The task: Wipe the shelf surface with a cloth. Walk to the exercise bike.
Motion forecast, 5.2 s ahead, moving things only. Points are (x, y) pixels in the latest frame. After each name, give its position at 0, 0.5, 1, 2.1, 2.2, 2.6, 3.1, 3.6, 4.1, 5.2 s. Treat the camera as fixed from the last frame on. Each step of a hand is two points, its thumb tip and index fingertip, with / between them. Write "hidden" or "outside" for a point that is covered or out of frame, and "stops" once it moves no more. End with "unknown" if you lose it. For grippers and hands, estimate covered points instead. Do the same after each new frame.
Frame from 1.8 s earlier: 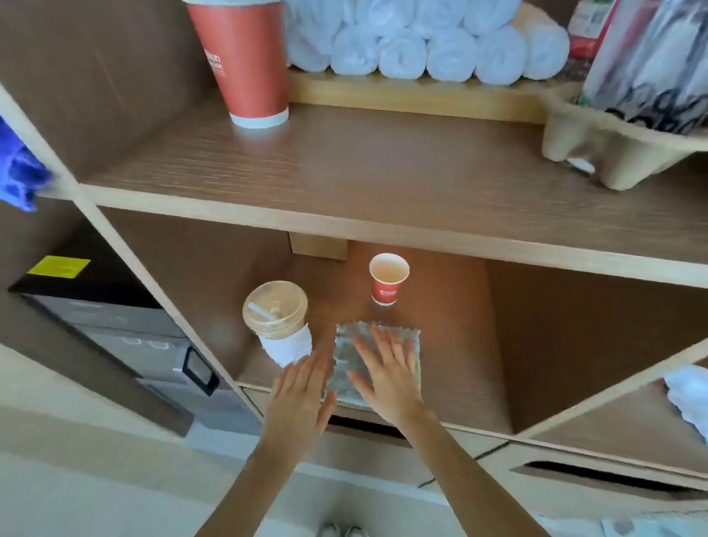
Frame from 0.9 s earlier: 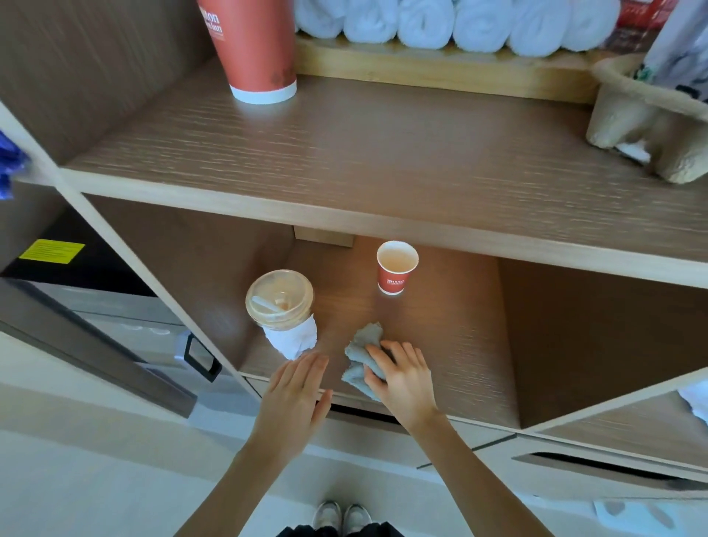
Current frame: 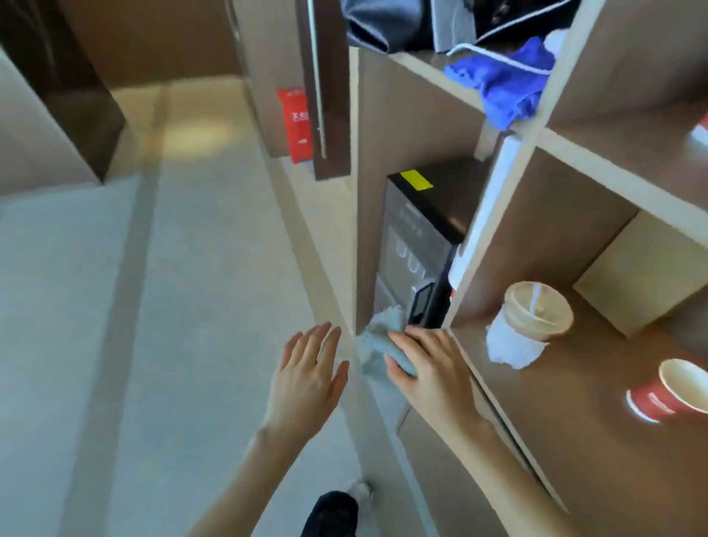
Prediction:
gray-green cleaning cloth: (383, 344) (75, 452) outside outside outside outside outside outside outside hidden
left hand: (343, 361)/(333, 337) outside outside outside outside outside outside outside unknown
right hand: (393, 350)/(394, 334) (95, 446)/(85, 423) outside outside outside outside outside outside outside unknown

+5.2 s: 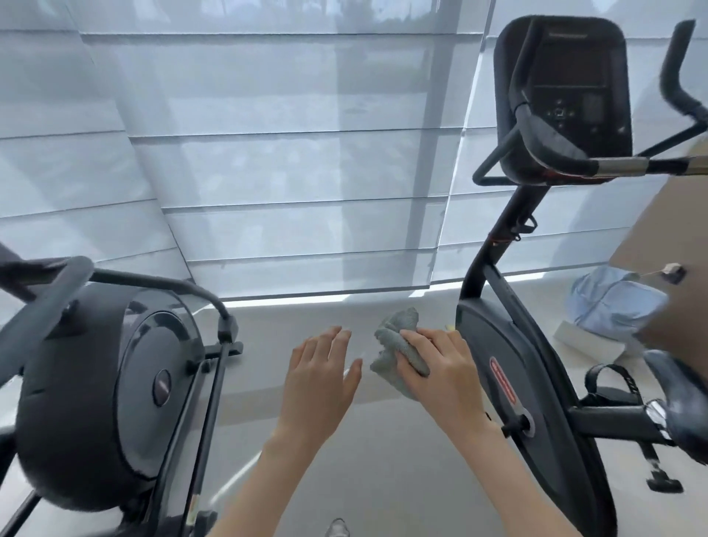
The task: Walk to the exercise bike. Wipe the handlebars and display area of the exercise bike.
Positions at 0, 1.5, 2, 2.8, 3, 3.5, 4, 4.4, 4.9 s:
gray-green cleaning cloth: (396, 350) (431, 131) (462, 97) (533, 29) (538, 34) (545, 30) (547, 26) (535, 57) (531, 58)
left hand: (354, 368)/(342, 339) (416, 129)/(418, 125) (454, 94)/(464, 87) (501, 73)/(512, 62) (503, 70)/(513, 61) (502, 70)/(512, 62) (499, 75)/(512, 64) stops
right hand: (401, 351)/(408, 335) (432, 130)/(438, 128) (461, 97)/(469, 92) (532, 25)/(543, 16) (538, 21)/(551, 20) (541, 32)/(554, 17) (545, 32)/(554, 11) (533, 70)/(538, 43) (530, 61)/(539, 43)

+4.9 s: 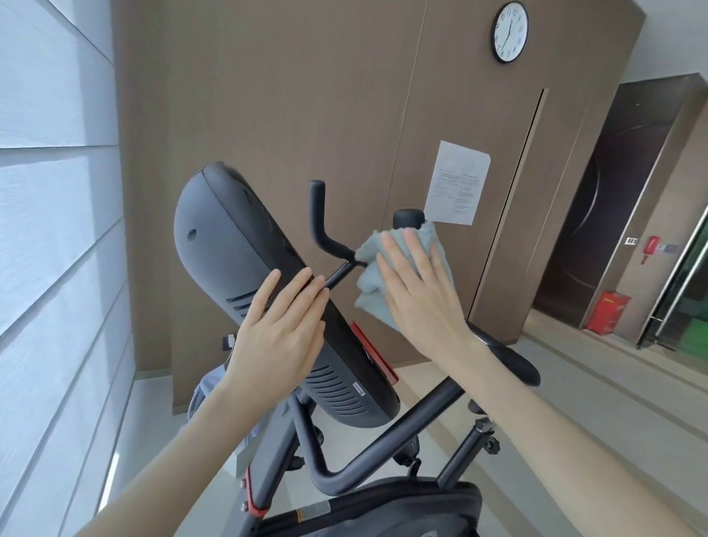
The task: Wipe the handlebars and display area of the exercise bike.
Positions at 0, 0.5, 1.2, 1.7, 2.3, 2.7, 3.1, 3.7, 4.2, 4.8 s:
gray-green cleaning cloth: (396, 271) (388, 258) (392, 238) (395, 220) (393, 230) (397, 279) (392, 285) (399, 290) (415, 238) (401, 309)
left hand: (315, 313)/(315, 285) (313, 318)/(317, 285) (316, 319)/(319, 288) (314, 320)/(318, 289) (316, 318)/(319, 288) (316, 319)/(319, 289) (315, 320)/(319, 288) (322, 325)/(322, 294) stops
right hand: (395, 276)/(389, 245) (394, 267)/(390, 233) (394, 251)/(421, 212) (390, 227)/(427, 188) (386, 250)/(396, 210) (394, 309)/(387, 293) (388, 299)/(398, 258) (387, 301)/(422, 259) (416, 223)/(439, 185) (394, 314)/(426, 274)

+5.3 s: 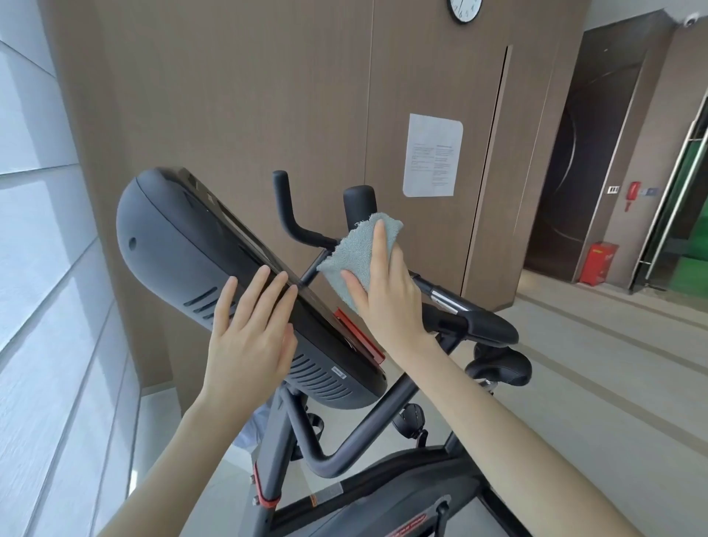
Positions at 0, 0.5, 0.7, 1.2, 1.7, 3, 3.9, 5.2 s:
gray-green cleaning cloth: (358, 258) (399, 309) (429, 318) (352, 225) (381, 296) (411, 270) (397, 312) (445, 332)
left hand: (282, 319)/(283, 286) (351, 312)/(342, 273) (383, 292)/(371, 254) (366, 303)/(343, 263) (376, 295)/(359, 260) (370, 309)/(358, 271) (386, 326)/(374, 289) (422, 339)/(407, 306)
right hand: (343, 265)/(379, 224) (396, 327)/(402, 283) (433, 326)/(422, 281) (355, 217)/(358, 172) (380, 302)/(372, 246) (415, 265)/(401, 226) (405, 334)/(396, 280) (470, 341)/(449, 318)

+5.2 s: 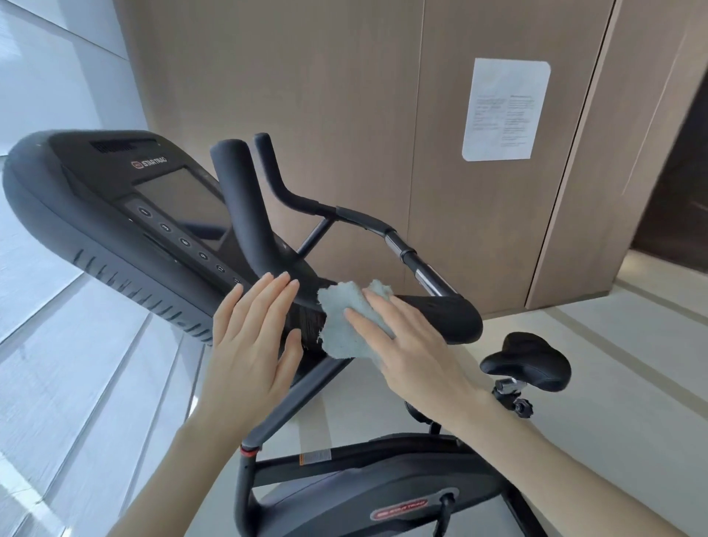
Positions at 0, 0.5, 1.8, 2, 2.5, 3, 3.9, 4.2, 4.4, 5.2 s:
gray-green cleaning cloth: (352, 318) (390, 318) (440, 321) (403, 312) (437, 315) (463, 316) (469, 318) (429, 321) (419, 319) (446, 317)
left hand: (291, 323)/(291, 284) (345, 324)/(333, 289) (386, 328)/(368, 299) (386, 316)/(367, 284) (410, 325)/(383, 302) (444, 333)/(412, 313) (468, 331)/(428, 316) (464, 328)/(429, 310) stops
right hand: (386, 332)/(357, 302) (407, 332)/(388, 300) (444, 323)/(412, 297) (404, 301)/(376, 277) (445, 310)/(412, 286) (472, 316)/(435, 296) (479, 317)/(449, 301) (433, 304)/(400, 291) (427, 303)/(392, 287) (449, 336)/(428, 311)

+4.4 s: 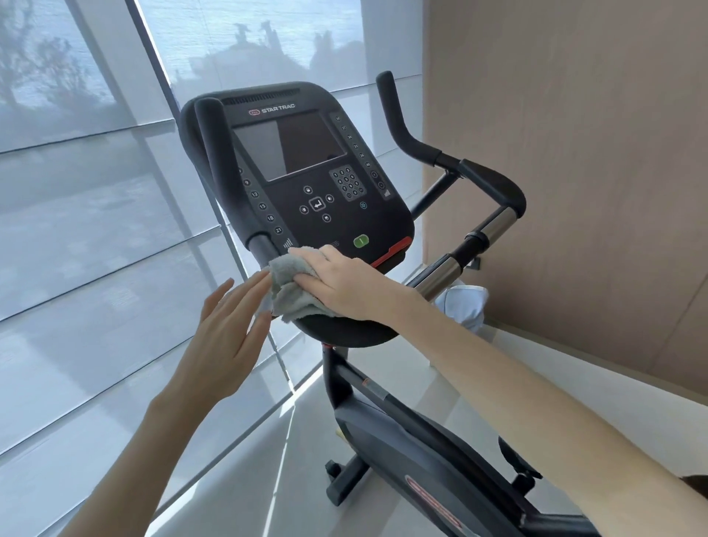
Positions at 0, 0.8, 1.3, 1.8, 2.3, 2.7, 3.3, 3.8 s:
gray-green cleaning cloth: (292, 288) (327, 305) (358, 321) (280, 285) (336, 308) (292, 288) (317, 322) (384, 311)
left hand: (266, 305)/(275, 272) (262, 306)/(281, 275) (266, 313)/(285, 281) (237, 300)/(249, 260) (268, 310)/(284, 277) (247, 315)/(260, 275) (270, 323)/(282, 282) (281, 332)/(298, 300)
right hand: (298, 277)/(292, 248) (295, 317)/(300, 286) (376, 340)/(361, 302) (281, 282)/(268, 254) (338, 313)/(333, 279) (291, 290)/(292, 253) (328, 357)/(310, 311) (387, 321)/(370, 284)

